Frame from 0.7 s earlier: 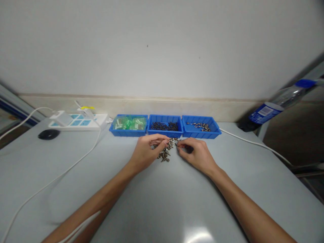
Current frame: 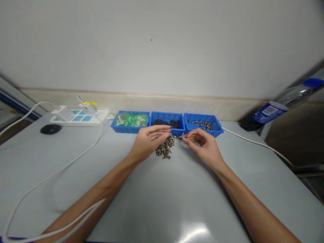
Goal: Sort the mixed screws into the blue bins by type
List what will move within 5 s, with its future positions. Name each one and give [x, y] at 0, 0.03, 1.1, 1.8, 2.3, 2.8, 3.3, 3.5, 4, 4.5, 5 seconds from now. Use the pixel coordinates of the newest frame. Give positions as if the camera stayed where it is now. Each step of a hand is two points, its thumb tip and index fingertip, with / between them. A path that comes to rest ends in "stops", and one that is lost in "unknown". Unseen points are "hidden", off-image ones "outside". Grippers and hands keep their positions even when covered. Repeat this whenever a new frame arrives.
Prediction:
silver screw: [180, 138] [180, 138] [193, 127] hidden hidden hidden hidden hidden hidden hidden hidden
black screw: hidden hidden hidden hidden [173, 147] [161, 122] hidden hidden hidden hidden hidden
black screw: hidden hidden hidden hidden hidden hidden hidden hidden [174, 145] [158, 123] hidden
left hand: [171, 135]/[170, 128] [170, 134]/[168, 125] [164, 147]/[168, 149] [164, 148]/[167, 150] [168, 150]/[174, 148] [165, 128]/[161, 122] [162, 139]/[165, 139] [164, 145]/[168, 146] [171, 149]/[174, 147] [160, 127]/[159, 124] [170, 147]/[173, 145]
right hand: [184, 141]/[187, 139] [184, 141]/[186, 139] [197, 127]/[200, 124] [174, 152]/[169, 149] [175, 151]/[180, 150] [178, 146]/[181, 146] [174, 150]/[170, 151] [176, 149]/[172, 150] [177, 149]/[184, 144] [178, 150]/[178, 149] [178, 149]/[182, 144]

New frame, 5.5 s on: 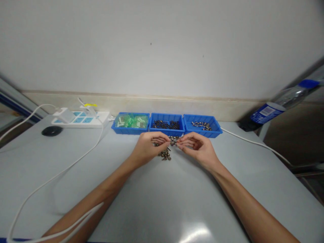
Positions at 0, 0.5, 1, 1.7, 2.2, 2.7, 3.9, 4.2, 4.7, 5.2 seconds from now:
black screw: [170, 142] [161, 127] hidden hidden hidden hidden hidden hidden hidden hidden
silver screw: hidden hidden hidden hidden hidden hidden [172, 145] [175, 146] [197, 125] hidden
left hand: [171, 143]/[171, 142] [161, 131]/[160, 128] [170, 144]/[173, 141] [162, 130]/[162, 129] [160, 134]/[163, 133] [175, 147]/[177, 143] [167, 148]/[172, 146] [171, 148]/[174, 148] [170, 151]/[172, 153] [174, 145]/[175, 146]
right hand: [179, 147]/[182, 142] [180, 147]/[177, 146] [180, 148]/[181, 141] [178, 145]/[186, 144] [178, 148]/[174, 148] [181, 147]/[183, 142] [176, 150]/[178, 146] [178, 148]/[182, 143] [199, 130]/[203, 127] [183, 146]/[180, 142]

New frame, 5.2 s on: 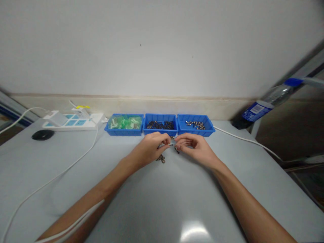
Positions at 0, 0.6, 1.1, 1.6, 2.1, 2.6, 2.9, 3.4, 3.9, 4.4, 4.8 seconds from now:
black screw: [177, 151] [177, 151] [175, 150] [170, 140] [178, 133] hidden hidden hidden hidden hidden hidden
black screw: hidden hidden hidden hidden hidden hidden [162, 140] [166, 143] [170, 129] hidden hidden
left hand: [167, 146]/[169, 146] [162, 144]/[162, 144] [157, 142]/[158, 143] [162, 147]/[163, 149] [160, 143]/[162, 141] [161, 141]/[160, 143] [161, 140]/[162, 140] [163, 145]/[166, 145] [158, 141]/[159, 142] [157, 141]/[157, 143] [158, 145]/[160, 146]
right hand: [176, 146]/[174, 142] [181, 136]/[182, 132] [179, 151]/[177, 146] [175, 145]/[171, 138] [184, 132]/[185, 128] [187, 129]/[187, 128] [173, 144]/[172, 138] [171, 146]/[170, 142] [176, 138]/[176, 124] [174, 142]/[172, 138] [163, 148]/[164, 142]

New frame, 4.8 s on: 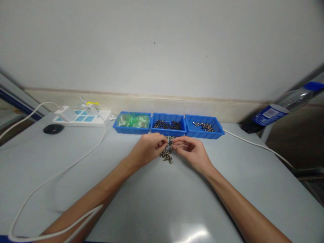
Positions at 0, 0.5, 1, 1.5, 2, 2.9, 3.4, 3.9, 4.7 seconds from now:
black screw: [170, 142] [176, 125] hidden hidden hidden hidden hidden hidden hidden
black screw: hidden hidden [166, 144] [176, 128] hidden hidden hidden hidden hidden
left hand: [166, 145]/[167, 146] [157, 142]/[162, 139] [163, 144]/[165, 143] [150, 150]/[150, 150] [166, 149]/[165, 146] [160, 148]/[162, 149] [158, 146]/[162, 147] [163, 141]/[163, 143] [161, 145]/[164, 145]
right hand: [172, 148]/[172, 142] [181, 126]/[182, 118] [169, 147]/[168, 143] [181, 135]/[180, 127] [168, 153]/[166, 145] [176, 141]/[175, 137] [171, 150]/[163, 141] [174, 144]/[169, 139] [176, 143]/[171, 138]

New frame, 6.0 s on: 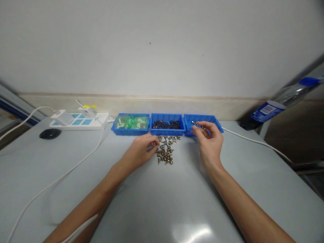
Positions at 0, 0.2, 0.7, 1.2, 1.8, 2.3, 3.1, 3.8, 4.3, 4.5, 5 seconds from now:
silver screw: hidden [163, 143] [165, 144] [192, 123] hidden hidden hidden hidden hidden hidden hidden
black screw: hidden hidden hidden hidden hidden [164, 141] [174, 127] hidden hidden hidden hidden
black screw: hidden hidden hidden hidden hidden hidden hidden hidden [165, 145] [165, 147] [176, 127]
left hand: [156, 146]/[159, 147] [163, 144]/[162, 141] [163, 146]/[163, 145] [149, 148]/[164, 146] [155, 143]/[153, 146] [161, 146]/[160, 146] [164, 143]/[163, 143] [166, 140]/[165, 136] [165, 145]/[165, 138] [164, 147]/[165, 139] [154, 144]/[155, 145]
right hand: [194, 126]/[199, 124] [173, 139]/[173, 135] [169, 146]/[168, 142] [197, 124]/[198, 119] [179, 133]/[176, 131] [166, 149]/[165, 143] [180, 133]/[180, 123] [171, 141]/[170, 137] [169, 147]/[166, 144] [169, 152]/[166, 147] [182, 133]/[180, 126]

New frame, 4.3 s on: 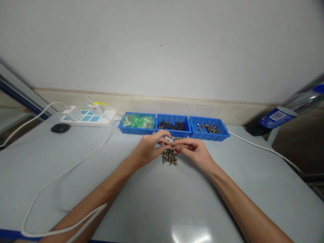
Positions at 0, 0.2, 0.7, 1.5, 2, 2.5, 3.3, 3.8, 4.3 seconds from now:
black screw: [171, 145] [171, 148] [183, 128] hidden hidden hidden hidden hidden hidden
silver screw: hidden hidden hidden [177, 140] [201, 126] hidden hidden hidden hidden
silver screw: hidden hidden hidden hidden hidden hidden [180, 141] [204, 126] hidden
left hand: [170, 145]/[171, 138] [170, 147]/[171, 140] [159, 144]/[160, 144] [169, 142]/[172, 137] [166, 144]/[171, 143] [171, 142]/[169, 137] [174, 141]/[177, 136] [166, 143]/[173, 145] [170, 140]/[172, 140]
right hand: [175, 147]/[172, 144] [174, 152]/[172, 147] [188, 134]/[186, 128] [179, 142]/[178, 139] [207, 131]/[209, 123] [184, 147]/[178, 139] [183, 143]/[182, 139] [209, 127]/[209, 121] [193, 136]/[190, 129]

